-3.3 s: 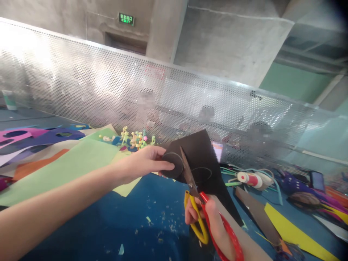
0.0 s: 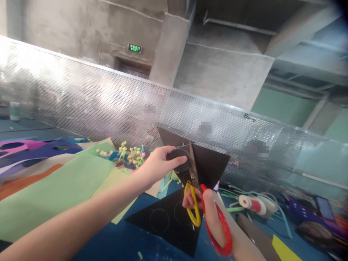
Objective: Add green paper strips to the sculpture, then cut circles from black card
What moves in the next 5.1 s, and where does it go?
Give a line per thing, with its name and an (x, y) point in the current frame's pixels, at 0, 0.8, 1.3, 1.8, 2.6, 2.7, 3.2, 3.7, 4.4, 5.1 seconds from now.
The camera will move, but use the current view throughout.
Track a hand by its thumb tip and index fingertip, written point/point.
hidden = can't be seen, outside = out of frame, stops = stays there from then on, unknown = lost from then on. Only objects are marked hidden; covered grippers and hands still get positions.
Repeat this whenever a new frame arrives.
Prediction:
scissors with red and yellow handles: (198, 192) (201, 193) (202, 194) (204, 195) (208, 197) (209, 197) (209, 195) (205, 194) (204, 194) (206, 196)
black card sheet with traced circles: (183, 187) (185, 188) (185, 188) (185, 187) (183, 186) (182, 185) (176, 182) (172, 181) stops
left hand: (187, 158)/(186, 160) (190, 159)/(190, 160) (188, 160)/(188, 163) (186, 160)/(184, 164) (185, 163)/(185, 166) (185, 162)/(185, 165) (184, 158)/(185, 161) (184, 150)/(185, 155) (187, 158)/(185, 168) (183, 160)/(183, 167)
right hand: (205, 187)/(192, 209) (209, 187)/(201, 213) (210, 187)/(203, 215) (209, 187)/(206, 215) (211, 187)/(214, 219) (212, 187)/(215, 218) (216, 185)/(215, 217) (219, 187)/(206, 214) (215, 187)/(206, 214) (211, 187)/(210, 219)

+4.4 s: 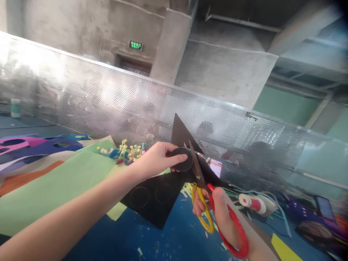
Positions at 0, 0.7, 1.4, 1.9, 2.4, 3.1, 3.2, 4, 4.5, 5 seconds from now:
scissors with red and yellow handles: (205, 192) (207, 195) (208, 189) (210, 181) (232, 198) (215, 184) (213, 183) (198, 195) (192, 195) (194, 192)
black card sheet with traced circles: (172, 179) (171, 179) (159, 186) (162, 189) (163, 188) (180, 191) (178, 189) (164, 166) (167, 171) (171, 174)
small black card circle: (182, 159) (178, 160) (174, 162) hidden hidden hidden hidden hidden hidden hidden
left hand: (188, 156)/(186, 165) (184, 158)/(183, 165) (180, 161)/(182, 165) (185, 175)/(186, 177) (170, 186)/(166, 178) (180, 184)/(176, 173) (181, 179)/(178, 174) (165, 156)/(163, 151) (170, 159)/(169, 152) (174, 162)/(171, 154)
right hand: (216, 185)/(207, 212) (212, 185)/(210, 217) (208, 182)/(214, 211) (197, 191)/(206, 191) (223, 199)/(229, 201) (206, 180)/(205, 183) (209, 173)/(204, 183) (195, 185)/(194, 201) (188, 185)/(190, 206) (192, 182)/(191, 203)

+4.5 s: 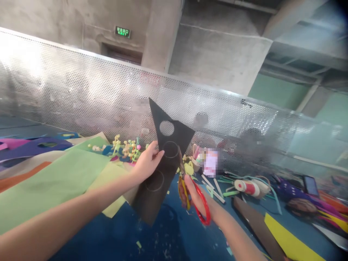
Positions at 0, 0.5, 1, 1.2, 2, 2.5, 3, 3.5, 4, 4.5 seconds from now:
scissors with red and yellow handles: (188, 186) (190, 183) (190, 183) (192, 183) (192, 182) (193, 181) (194, 181) (194, 181) (191, 183) (196, 178)
black card sheet with traced circles: (162, 164) (165, 167) (164, 165) (166, 167) (167, 169) (167, 171) (166, 169) (164, 166) (161, 165) (171, 161)
left hand: (164, 152)/(163, 145) (168, 154)/(165, 146) (168, 154)/(166, 146) (170, 156)/(168, 147) (172, 157)/(170, 146) (171, 158)/(168, 148) (172, 155)/(170, 145) (170, 153)/(169, 144) (164, 154)/(164, 142) (172, 146)/(172, 149)
right hand: (184, 176)/(186, 197) (187, 173)/(187, 194) (190, 171)/(187, 194) (191, 172)/(186, 192) (192, 171)/(190, 194) (190, 172)/(190, 190) (192, 170)/(193, 191) (194, 168)/(195, 193) (189, 169)/(190, 194) (202, 170)/(194, 194)

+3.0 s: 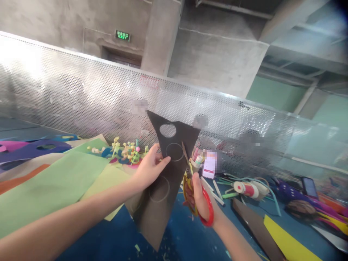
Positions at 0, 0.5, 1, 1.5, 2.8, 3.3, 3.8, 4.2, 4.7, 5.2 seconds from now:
scissors with red and yellow handles: (193, 183) (193, 183) (189, 185) (195, 180) hidden (186, 165) (185, 166) (187, 166) (188, 167) (202, 166)
black card sheet with traced circles: (165, 171) (163, 168) (160, 167) (170, 163) (152, 152) (149, 154) (147, 155) (146, 155) (145, 154) (176, 135)
left hand: (171, 158)/(169, 148) (169, 156)/(168, 146) (163, 156)/(163, 144) (171, 148)/(171, 151) (164, 135)/(155, 142) (161, 137)/(156, 143) (160, 138)/(156, 144) (160, 139)/(155, 145) (158, 140)/(157, 146) (184, 146)/(173, 156)
right hand: (191, 172)/(192, 194) (192, 170)/(193, 195) (188, 171)/(188, 197) (200, 172)/(192, 197) unknown

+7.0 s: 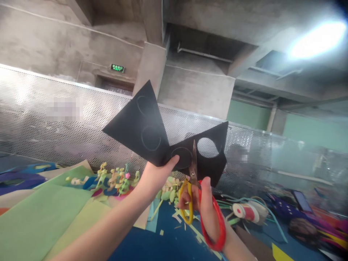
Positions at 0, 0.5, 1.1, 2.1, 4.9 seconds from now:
scissors with red and yellow handles: (196, 188) (194, 190) (192, 191) (192, 194) (181, 199)
black card sheet with traced circles: (165, 149) (165, 147) (169, 149) (164, 149) (173, 159)
left hand: (178, 155)/(172, 145) (176, 154)/(173, 145) (174, 158)/(173, 154) (173, 157)/(174, 154) (167, 169)/(170, 163)

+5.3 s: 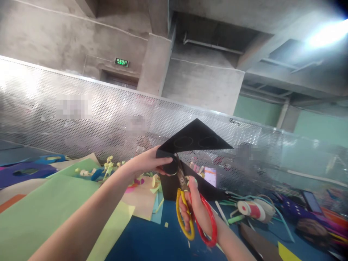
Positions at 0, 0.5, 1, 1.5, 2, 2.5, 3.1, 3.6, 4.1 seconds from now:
black card sheet with traced circles: (181, 154) (173, 154) (174, 153) (172, 152) (168, 151) (164, 154) (175, 153) (179, 152) (180, 153)
left hand: (175, 158)/(175, 154) (168, 144)/(171, 158) (168, 143)/(173, 158) (166, 141)/(170, 155) (165, 142)/(167, 157) (162, 143)/(162, 157) (172, 156)/(170, 160) (173, 160)/(172, 162) (173, 160)/(174, 161)
right hand: (193, 176)/(185, 209) (193, 177)/(185, 208) (194, 178)/(186, 208) (193, 179)/(188, 211) (189, 182)/(190, 213) (184, 183)/(190, 217) (189, 180)/(181, 212) (192, 181)/(181, 212) (193, 182)/(183, 213)

